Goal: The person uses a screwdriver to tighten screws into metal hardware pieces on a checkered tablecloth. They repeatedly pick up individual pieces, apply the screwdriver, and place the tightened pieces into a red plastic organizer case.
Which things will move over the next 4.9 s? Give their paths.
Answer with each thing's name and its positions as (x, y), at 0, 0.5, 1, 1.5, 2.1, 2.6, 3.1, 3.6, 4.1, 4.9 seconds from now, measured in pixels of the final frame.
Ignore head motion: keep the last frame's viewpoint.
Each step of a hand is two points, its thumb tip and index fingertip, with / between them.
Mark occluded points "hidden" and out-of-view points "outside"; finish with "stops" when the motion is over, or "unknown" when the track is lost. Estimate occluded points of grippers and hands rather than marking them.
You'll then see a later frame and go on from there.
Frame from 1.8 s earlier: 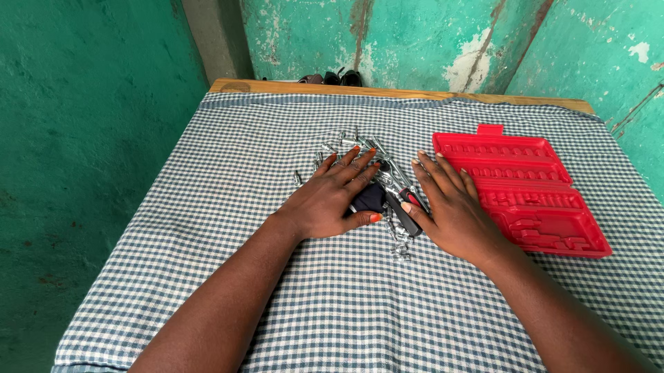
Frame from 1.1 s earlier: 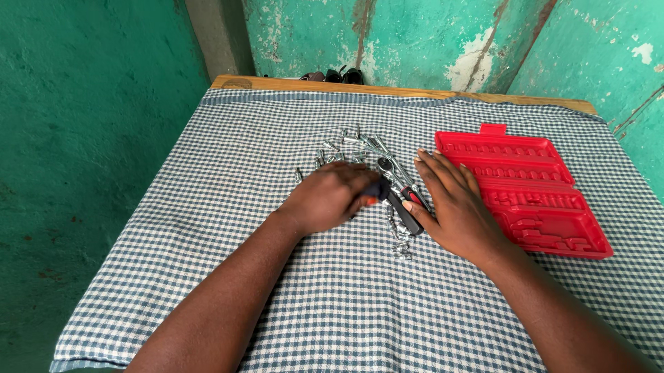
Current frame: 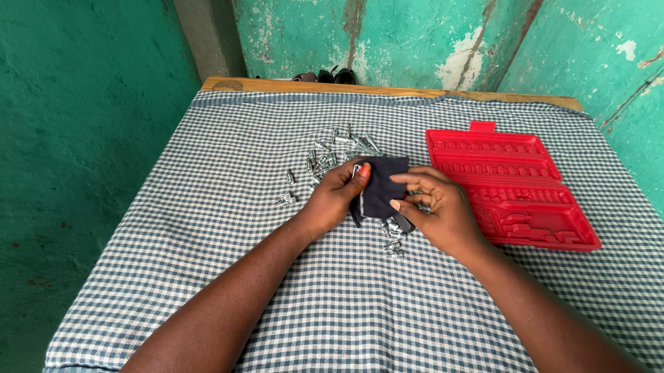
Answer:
dark navy cloth: (381, 186) (385, 185) (388, 193) (403, 202) (336, 162) (353, 177) (353, 174) (353, 175) (347, 177) (379, 149)
black-handled screwdriver: (403, 222) (403, 222) (403, 222) (403, 222) (384, 204) (392, 205) (416, 173) (473, 158) (461, 156) (451, 154)
red plastic organizer case: (506, 188) (506, 188) (506, 188) (506, 188) (512, 183) (512, 182) (513, 181) (517, 182) (491, 184) (495, 182)
left hand: (370, 167)/(387, 172) (372, 185)/(380, 169) (357, 199)/(382, 195) (384, 203)/(417, 173) (326, 172)/(339, 152) (340, 182)/(353, 168) (341, 184)/(352, 168) (342, 183)/(352, 167) (336, 185)/(349, 170) (371, 158)/(377, 149)
right hand: (394, 205)/(390, 180) (393, 203)/(402, 164) (419, 173)/(397, 171) (407, 186)/(409, 174) (393, 208)/(402, 199) (404, 220)/(407, 199) (435, 183)/(433, 171) (468, 168)/(476, 166) (436, 168)/(439, 173) (432, 171)/(430, 173)

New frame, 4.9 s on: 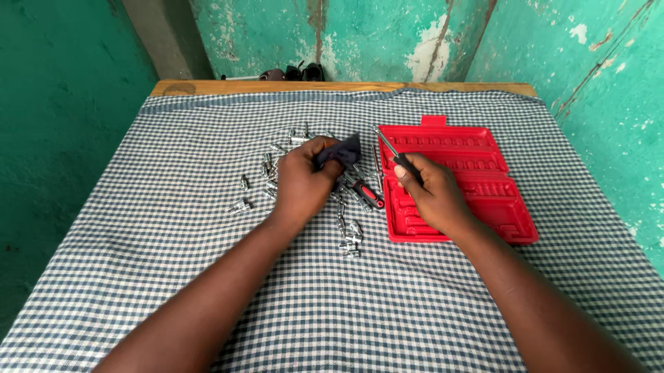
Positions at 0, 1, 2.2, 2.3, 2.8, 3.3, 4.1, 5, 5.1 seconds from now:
dark navy cloth: (341, 152) (381, 179) (378, 183) (376, 183) (370, 184) (372, 181) (365, 178) (364, 179) (370, 179)
black-handled screwdriver: (400, 160) (392, 182) (391, 185) (388, 185) (397, 181) (391, 183) stops
left hand: (334, 163)/(340, 152) (371, 188)/(379, 167) (356, 190)/(363, 175) (356, 192)/(366, 173) (363, 173)/(375, 168) (351, 187)/(361, 176) (347, 182)/(355, 170) (347, 182)/(355, 172) (354, 185)/(362, 175)
right hand: (396, 171)/(395, 173) (395, 191)/(391, 176) (392, 189)/(396, 184) (403, 174)/(407, 199) (399, 179)/(402, 176) (400, 175)/(402, 191) (404, 192)/(399, 181) (404, 186)/(399, 187) (404, 188)/(400, 188)

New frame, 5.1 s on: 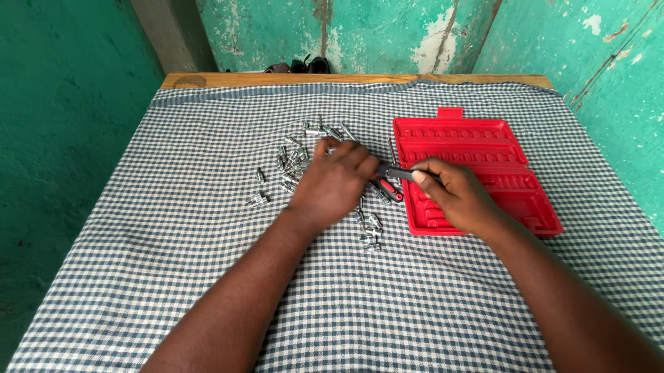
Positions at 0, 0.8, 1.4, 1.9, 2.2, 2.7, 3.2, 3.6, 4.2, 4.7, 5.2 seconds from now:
dark navy cloth: (380, 170) (382, 168) (381, 165) (380, 164) (377, 164) (377, 163) (380, 166) (394, 179) (365, 150) (387, 160) (399, 175)
black-handled screwdriver: (396, 173) (400, 170) (401, 168) (400, 167) (398, 165) (397, 164) (406, 163) (429, 164) (405, 150) (402, 168) (409, 175)
left hand: (364, 176)/(372, 166) (362, 172)/(372, 161) (361, 171)/(371, 159) (358, 170)/(369, 159) (358, 168)/(366, 160) (353, 170)/(365, 161) (357, 172)/(368, 162) (390, 180)/(389, 174) (364, 152)/(368, 132) (365, 172)/(384, 147) (377, 178)/(401, 156)
right hand: (414, 180)/(409, 180) (424, 177)/(416, 171) (423, 180)/(421, 168) (430, 171)/(417, 176) (426, 176)/(427, 161) (427, 175)/(426, 162) (427, 173)/(427, 155) (417, 169)/(411, 159) (415, 170)/(405, 163) (409, 178)/(399, 166) (407, 178)/(412, 159)

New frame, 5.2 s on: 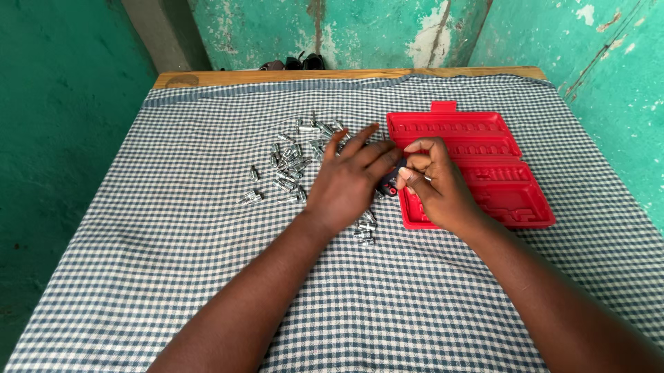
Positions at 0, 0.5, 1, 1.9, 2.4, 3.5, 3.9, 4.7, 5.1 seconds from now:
dark navy cloth: (395, 169) (390, 165) (384, 160) (384, 166) (396, 167) (380, 162) (394, 169) (393, 166) (381, 163)
left hand: (374, 173)/(397, 150) (366, 171)/(386, 150) (366, 165)/(382, 142) (377, 176)/(384, 150) (377, 175)/(394, 150) (369, 173)/(377, 148) (375, 181)/(390, 155) (372, 175)/(388, 147) (364, 170)/(381, 143)
right hand: (404, 172)/(408, 153) (408, 162)/(395, 160) (415, 156)/(410, 161) (406, 171)/(402, 189) (411, 167)/(405, 192) (410, 169)/(402, 161) (405, 174)/(397, 164) (409, 170)/(401, 169) (409, 169)/(403, 169)

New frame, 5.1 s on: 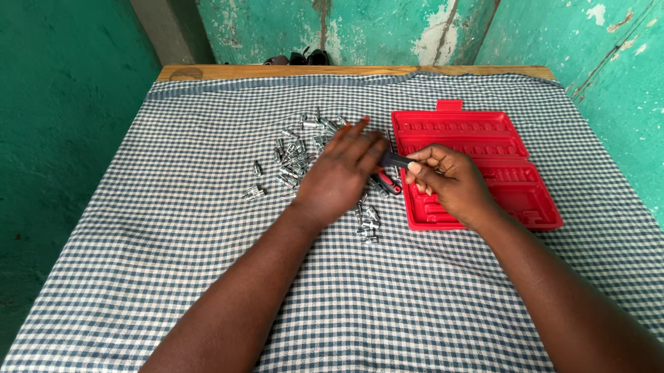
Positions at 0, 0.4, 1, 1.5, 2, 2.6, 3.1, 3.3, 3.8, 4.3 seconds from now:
dark navy cloth: (385, 159) (384, 157) (390, 159) (376, 153) (385, 158) (381, 154) (375, 149) (371, 145) (376, 143) (386, 151)
left hand: (368, 165)/(386, 138) (368, 165)/(383, 142) (370, 167)/(385, 142) (366, 163)/(374, 138) (374, 171)/(381, 144) (366, 162)/(379, 139) (373, 160)/(375, 129) (373, 150)/(370, 121) (375, 137)/(373, 124) (376, 150)/(389, 129)

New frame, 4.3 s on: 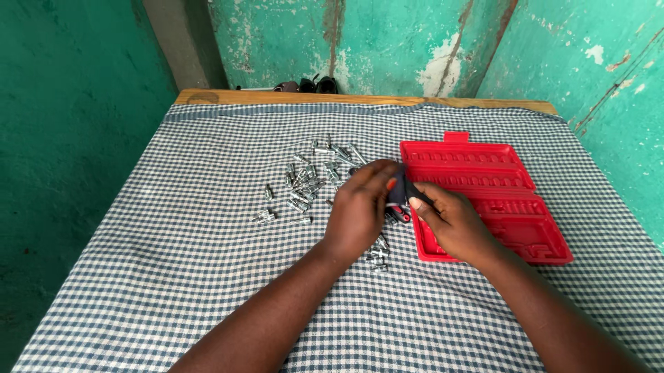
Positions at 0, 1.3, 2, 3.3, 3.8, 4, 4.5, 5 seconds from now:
dark navy cloth: (396, 186) (388, 185) (388, 184) (394, 181) (382, 184) (377, 186) (366, 189) (363, 188)
black-handled screwdriver: (416, 194) (413, 192) (410, 194) (419, 202) (421, 207) (423, 207) (395, 182) (393, 172)
left hand: (387, 185)/(399, 165) (377, 198)/(395, 164) (381, 196)/(393, 162) (374, 201)/(403, 171) (381, 209)/(406, 186) (386, 212)/(409, 188) (349, 193)/(369, 168) (356, 191)/(365, 165)
right hand: (414, 203)/(405, 190) (414, 204)/(409, 204) (417, 206)/(411, 204) (413, 210)/(410, 202) (413, 213)/(417, 207) (412, 213)/(416, 207) (435, 225)/(432, 193) (420, 226)/(416, 190)

